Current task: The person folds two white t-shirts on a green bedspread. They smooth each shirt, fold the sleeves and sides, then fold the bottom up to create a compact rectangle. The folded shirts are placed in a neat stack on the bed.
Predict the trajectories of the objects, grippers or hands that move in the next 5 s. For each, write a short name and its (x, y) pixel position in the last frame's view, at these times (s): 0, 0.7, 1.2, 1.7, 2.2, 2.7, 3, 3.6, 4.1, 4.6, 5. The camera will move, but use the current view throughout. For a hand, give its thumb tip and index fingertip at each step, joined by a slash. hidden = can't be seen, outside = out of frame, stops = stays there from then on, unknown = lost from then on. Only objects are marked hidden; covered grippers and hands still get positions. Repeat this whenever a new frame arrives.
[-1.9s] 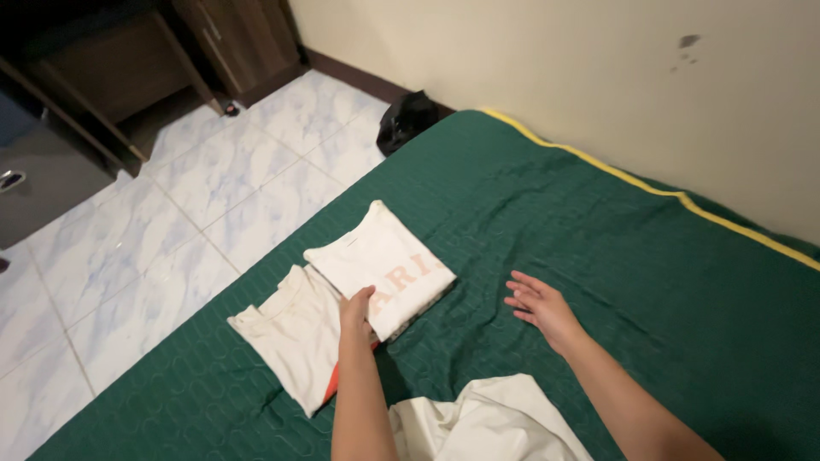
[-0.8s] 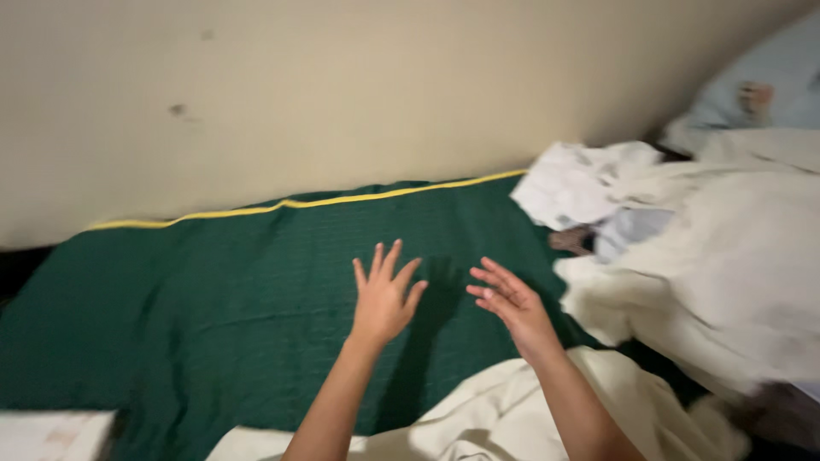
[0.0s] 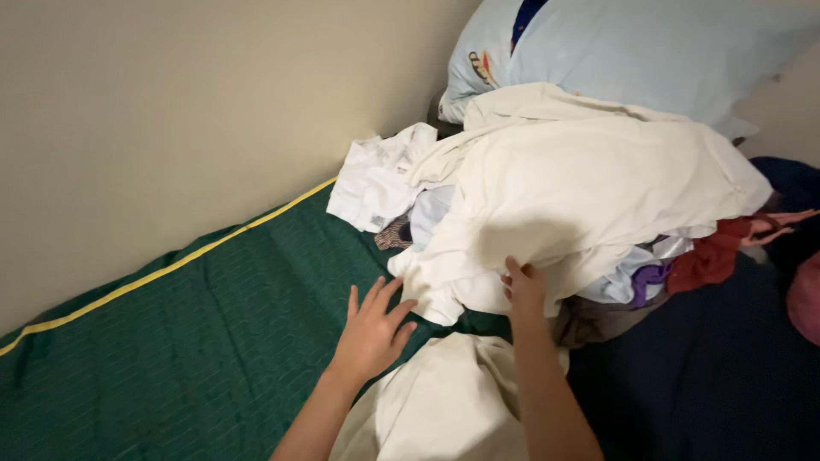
white t-shirt with orange smiley print: (583, 199) (456, 265) (309, 297) (175, 417) (215, 431) (188, 441) (216, 434) (276, 424) (268, 419) (262, 435) outside
left hand: (413, 327)/(414, 303) (407, 307)/(357, 258) (177, 352)/(179, 338) (159, 408)/(134, 381) outside outside/(207, 449) (208, 437)/(216, 412) outside outside/(277, 438) (252, 406)/(243, 388) (262, 427)/(235, 406)
right hand: (507, 258)/(509, 263) (417, 193)/(399, 157) (390, 147)/(362, 132) (334, 226)/(329, 212) (276, 446)/(266, 436) (257, 429)/(247, 411) (335, 352)/(317, 342) (387, 350)/(381, 322) (331, 433)/(339, 429) (310, 390)/(298, 329) (279, 388)/(265, 382)

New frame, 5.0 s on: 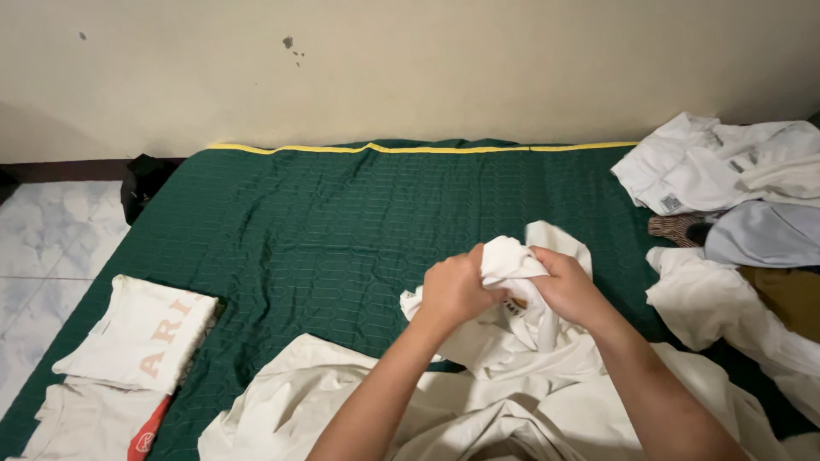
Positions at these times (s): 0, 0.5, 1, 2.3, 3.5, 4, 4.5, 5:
white t-shirt with orange smiley print: (512, 307) (535, 319) (490, 322) (552, 308) (474, 313) (473, 313) (462, 320) (456, 319)
left hand: (498, 289)/(487, 261) (448, 252)/(462, 254) (480, 278)/(506, 264) (501, 283)/(507, 263) (454, 252)/(470, 242) (433, 246)/(442, 238) (463, 303)/(469, 280) (478, 363)/(478, 349)
right hand: (518, 272)/(506, 262) (623, 249)/(598, 214) (511, 330)/(491, 250) (610, 287)/(560, 257) (470, 336)/(483, 340) (509, 304)/(487, 284) (497, 309)/(491, 301) (491, 362)/(507, 345)

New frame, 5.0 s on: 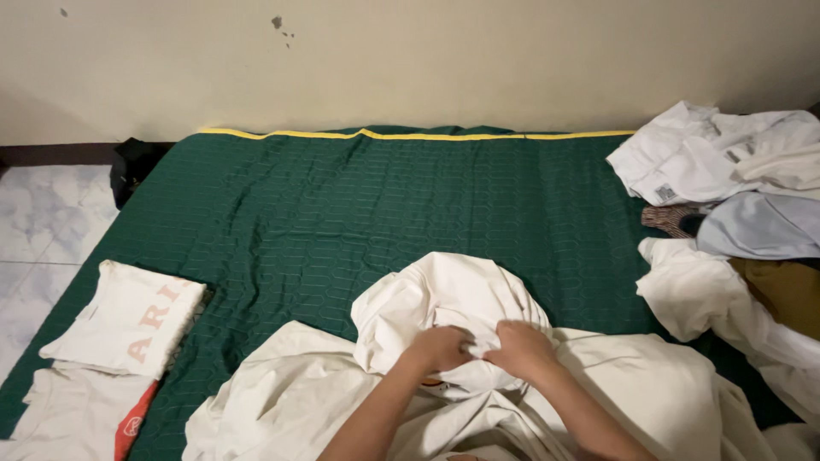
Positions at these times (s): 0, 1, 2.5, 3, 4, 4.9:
white t-shirt with orange smiley print: (451, 314) (443, 323) (466, 300) (444, 269) (437, 290) (469, 280)
left hand: (472, 357)/(473, 344) (453, 296)/(488, 314) (405, 292)/(412, 291) (373, 217)/(383, 179) (504, 283)/(517, 283) (420, 256)/(425, 242)
right hand: (485, 357)/(502, 340) (489, 299)/(487, 303) (463, 310)/(465, 300) (504, 255)/(477, 239) (514, 273)/(498, 257) (594, 233)/(585, 226)

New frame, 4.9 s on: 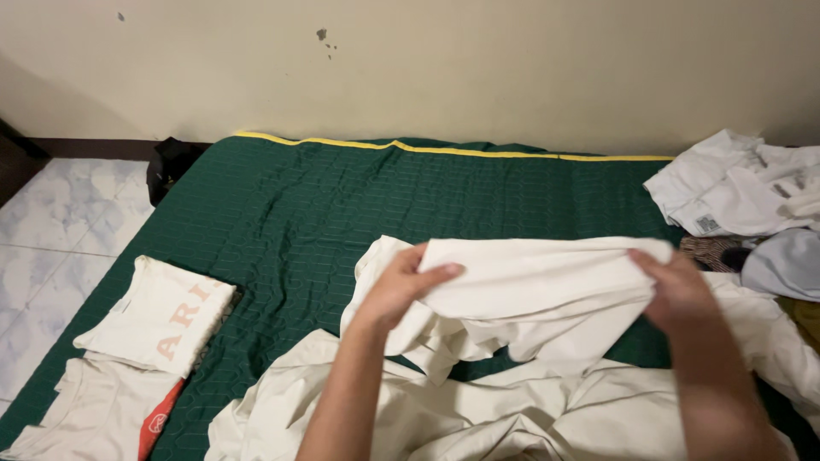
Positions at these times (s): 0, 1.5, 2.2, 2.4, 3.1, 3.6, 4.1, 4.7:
white t-shirt with orange smiley print: (500, 295) (502, 192) (462, 311) (466, 318) (460, 331) (450, 325) (455, 332) (441, 335)
left hand: (456, 267)/(460, 253) (220, 128)/(231, 132) (322, 290)/(311, 286) (357, 258)/(340, 247) (322, 245)/(318, 253) (322, 240)/(323, 245) (364, 275)/(351, 261) (548, 285)/(530, 266)
right hand: (631, 256)/(621, 248) (812, 194)/(775, 163) (606, 302)/(609, 294) (593, 300)/(604, 304) (615, 317)/(625, 304) (568, 280)/(574, 286) (602, 304)/(615, 306) (609, 312)/(592, 308)

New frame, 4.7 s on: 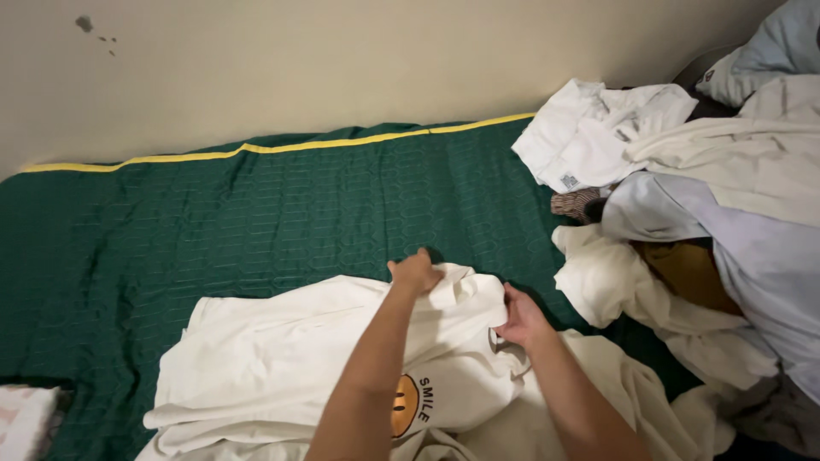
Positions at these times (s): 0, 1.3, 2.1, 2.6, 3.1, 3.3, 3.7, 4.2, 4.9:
white t-shirt with orange smiley print: (346, 359) (366, 346) (363, 346) (324, 245) (244, 49) (318, 162) (353, 292) (358, 296) (369, 287)
left hand: (443, 274)/(423, 256) (187, 363)/(172, 365) (108, 292)/(109, 281) outside outside outside (132, 455)/(142, 452) (196, 319)/(186, 319) (195, 283)/(184, 289)
right hand: (504, 284)/(489, 283) (456, 274)/(467, 262) (508, 201)/(510, 204) (472, 48)/(470, 48) outside (591, 159)/(600, 153) (545, 357)/(546, 353) (495, 242)/(498, 237) (487, 206)/(503, 204)

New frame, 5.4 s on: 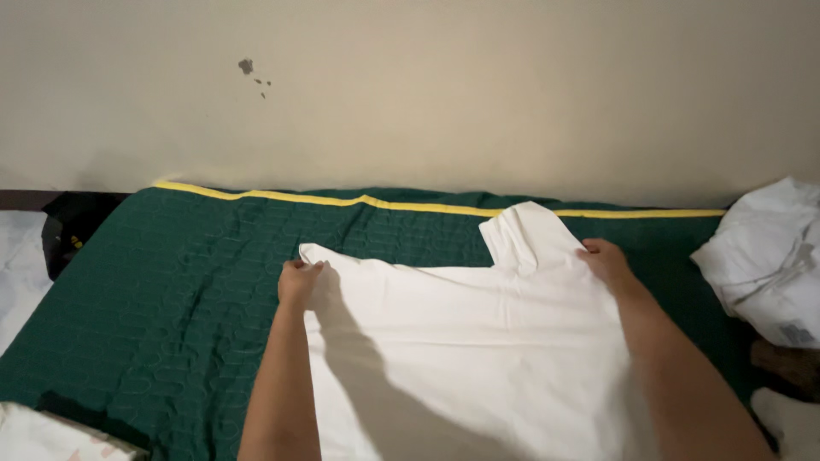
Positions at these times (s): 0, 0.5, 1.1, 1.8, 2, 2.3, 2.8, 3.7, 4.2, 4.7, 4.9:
white t-shirt with orange smiley print: (468, 365) (474, 332) (473, 328) (467, 331) (460, 337) (458, 331) (459, 333) (468, 326) (469, 332) (477, 338) (471, 343)
left hand: (322, 263)/(302, 266) (300, 206)/(292, 207) (325, 262)/(290, 237) (271, 435)/(250, 430) outside/(268, 438) (276, 454)/(249, 444) (264, 447)/(253, 449) (261, 440)/(255, 441) outside outside outside
right hand: (574, 251)/(584, 240) (608, 208)/(623, 206) (605, 249)/(597, 236) (664, 421)/(687, 414) (629, 427)/(650, 408) (612, 430)/(659, 423) (628, 432)/(641, 429) (682, 440)/(692, 425) (653, 436)/(657, 433) outside (660, 449)/(684, 440)

